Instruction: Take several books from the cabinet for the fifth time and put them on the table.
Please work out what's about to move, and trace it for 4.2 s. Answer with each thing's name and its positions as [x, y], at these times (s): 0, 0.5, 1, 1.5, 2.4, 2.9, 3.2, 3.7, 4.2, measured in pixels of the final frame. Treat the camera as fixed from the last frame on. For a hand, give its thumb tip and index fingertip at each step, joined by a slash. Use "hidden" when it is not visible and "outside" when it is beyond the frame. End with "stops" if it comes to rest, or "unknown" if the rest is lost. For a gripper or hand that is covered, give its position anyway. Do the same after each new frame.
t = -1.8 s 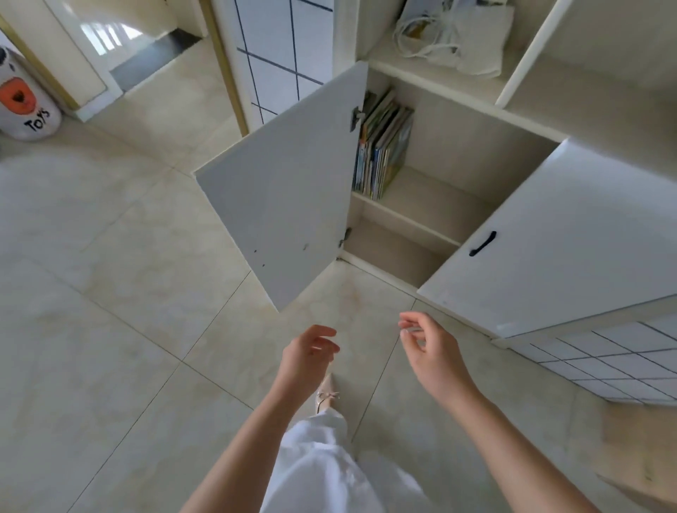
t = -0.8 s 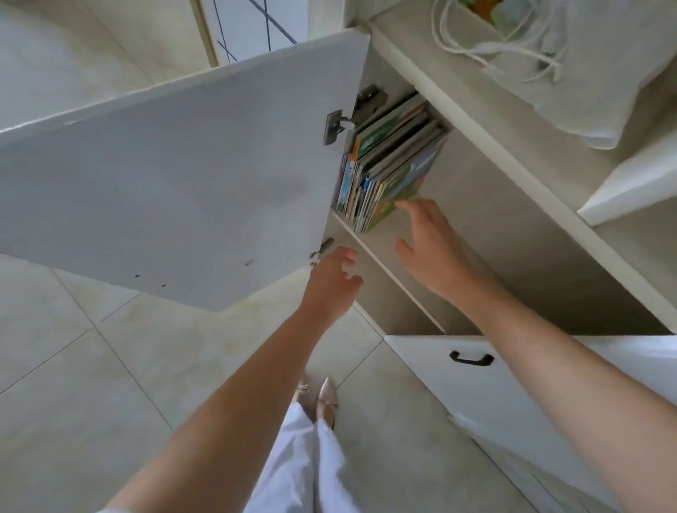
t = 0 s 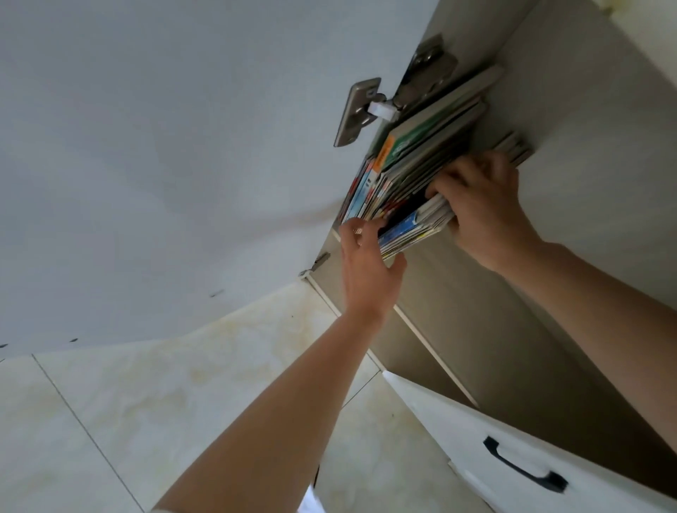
stack of books with blue-sky and green park cover: [432, 209] [432, 207] [436, 209] [435, 214] [406, 268] [383, 248] [378, 244] [379, 299] outside
left hand: [398, 254]/[384, 220] [398, 257]/[384, 228] [405, 251]/[386, 228] [422, 246]/[398, 220] [366, 298]/[348, 272] [354, 289]/[345, 267] [352, 283]/[343, 260] [352, 334]/[330, 297] outside
right hand: [456, 213]/[441, 191] [447, 207]/[433, 186] [449, 216]/[437, 197] [438, 226]/[426, 195] [438, 292]/[449, 241] [418, 258]/[425, 221] [416, 252]/[417, 216] [429, 312]/[425, 258] outside

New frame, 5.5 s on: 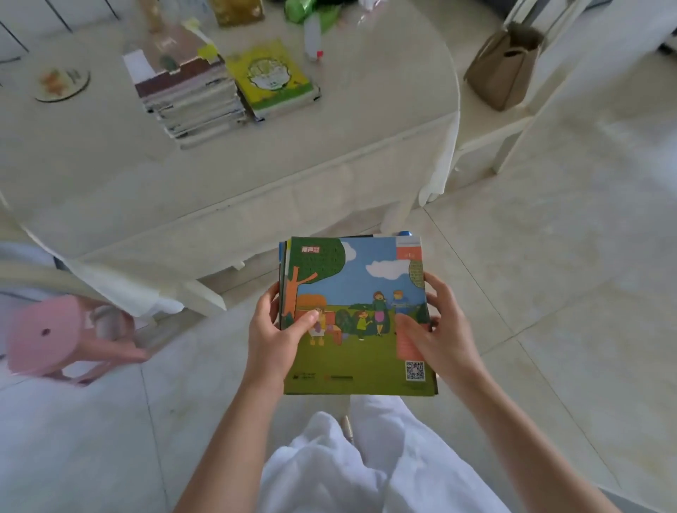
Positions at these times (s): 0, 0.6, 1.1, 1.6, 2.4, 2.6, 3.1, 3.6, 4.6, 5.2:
stack of books with blue-sky and green park cover: [358, 315] [331, 164] [287, 89] [288, 72] [290, 81] [287, 71] [278, 30] [275, 54] [271, 54] [265, 56]
left hand: [317, 311]/[295, 284] [294, 169]/[268, 156] [259, 96]/[234, 79] [269, 93]/[257, 89] [272, 90]/[258, 108] [270, 71]/[257, 94] [257, 44]/[243, 51] [253, 60]/[229, 70] [263, 67]/[234, 59] [279, 82]/[259, 57]
right hand: [398, 315]/[418, 271] [369, 161]/[370, 122] [317, 88]/[319, 76] [322, 84]/[314, 39] [317, 83]/[315, 64] [322, 81]/[316, 58] [311, 24]/[305, 12] [303, 43]/[297, 27] [297, 55]/[293, 32] [323, 59]/[323, 52]

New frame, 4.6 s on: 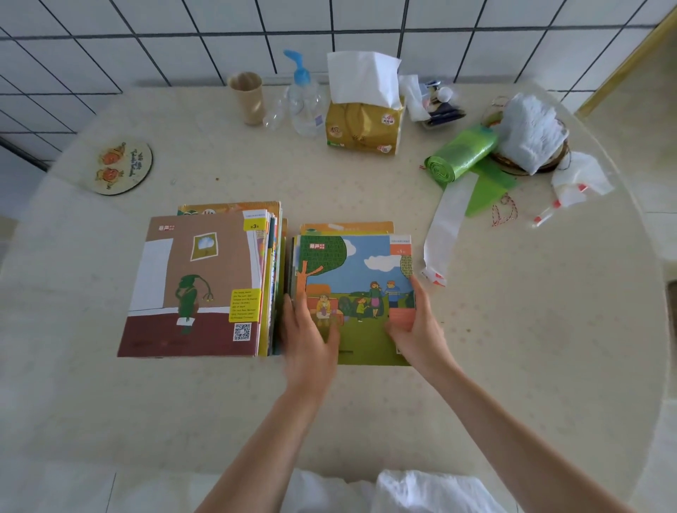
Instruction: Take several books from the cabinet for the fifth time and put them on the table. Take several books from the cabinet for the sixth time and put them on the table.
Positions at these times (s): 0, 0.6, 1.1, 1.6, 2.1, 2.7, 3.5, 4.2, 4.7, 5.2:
left hand: [333, 317]/[298, 285] [343, 358]/[332, 307] [395, 468]/[423, 454] outside outside unknown
right hand: [394, 322]/[408, 272] [427, 369]/[437, 341] outside outside outside unknown

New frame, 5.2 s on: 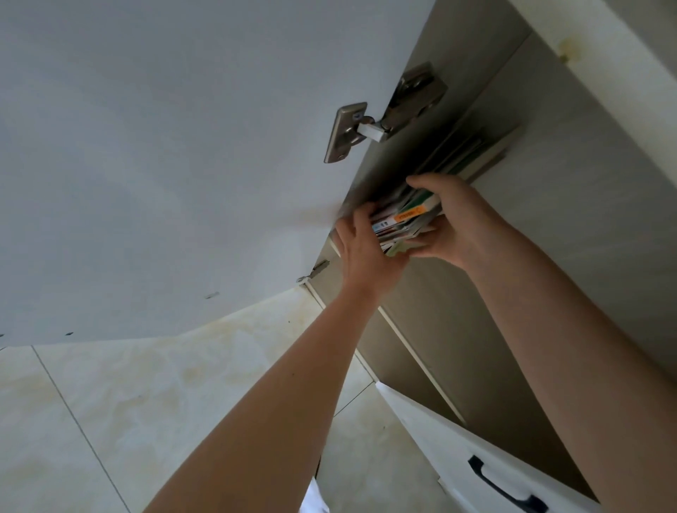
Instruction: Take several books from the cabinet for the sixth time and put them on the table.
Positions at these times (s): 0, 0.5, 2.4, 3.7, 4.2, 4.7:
stack of books with lime-green cartoon wolf cover: [421, 199] [430, 202] [355, 304] outside hidden hidden
left hand: [406, 253]/[373, 202] [402, 243]/[381, 211] [324, 330]/[322, 296] unknown
right hand: [400, 183]/[406, 194] [419, 207]/[414, 209] [405, 300]/[404, 253] outside unknown

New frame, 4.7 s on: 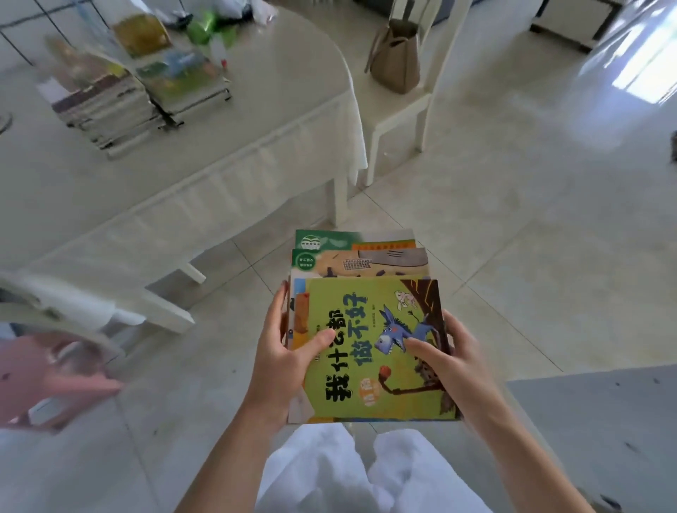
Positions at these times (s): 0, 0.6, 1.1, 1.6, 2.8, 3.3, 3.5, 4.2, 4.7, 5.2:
stack of books with lime-green cartoon wolf cover: [368, 336] [290, 220] [255, 142] [214, 92] [212, 89] [222, 105] [216, 100] [195, 65] [181, 72] [180, 75]
left hand: [333, 331]/[295, 282] [251, 210]/[220, 185] [220, 124]/[187, 112] [179, 77]/[150, 64] [194, 90]/[174, 74] [195, 115]/[173, 83] [194, 104]/[179, 100] [165, 47]/[161, 56] [143, 58]/[149, 70] [147, 58]/[137, 73]
right hand: [397, 340]/[413, 307] [306, 196]/[316, 193] [266, 110]/[273, 108] [219, 61]/[229, 65] [221, 68]/[216, 49] [240, 87]/[220, 54] [238, 85]/[224, 59] [219, 42]/[211, 39] [192, 41]/[189, 46] [190, 47]/[190, 51]

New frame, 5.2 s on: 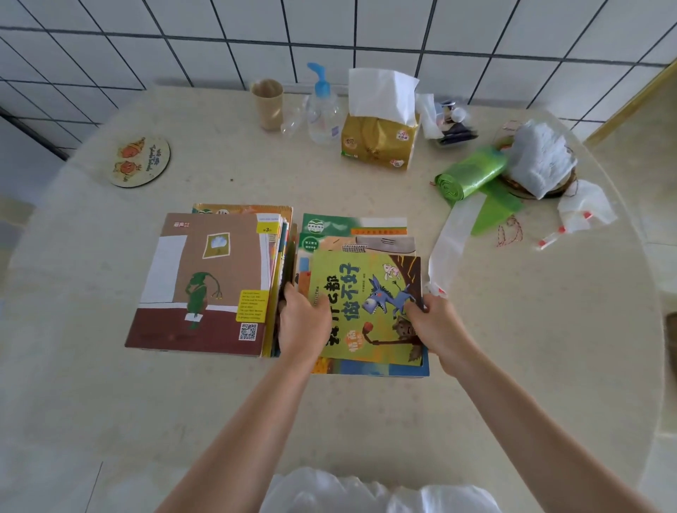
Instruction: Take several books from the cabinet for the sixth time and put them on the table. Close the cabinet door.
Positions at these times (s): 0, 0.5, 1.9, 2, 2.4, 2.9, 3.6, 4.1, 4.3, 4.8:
stack of books with lime-green cartoon wolf cover: [363, 299] [359, 297] [345, 285] [345, 285] [345, 285] hidden hidden hidden hidden hidden
left hand: [325, 292]/[302, 282] [323, 290]/[288, 276] [400, 471]/[421, 446] outside/[435, 496] outside outside unknown
right hand: [406, 301]/[400, 307] [383, 309]/[385, 306] outside/[476, 489] outside outside outside unknown

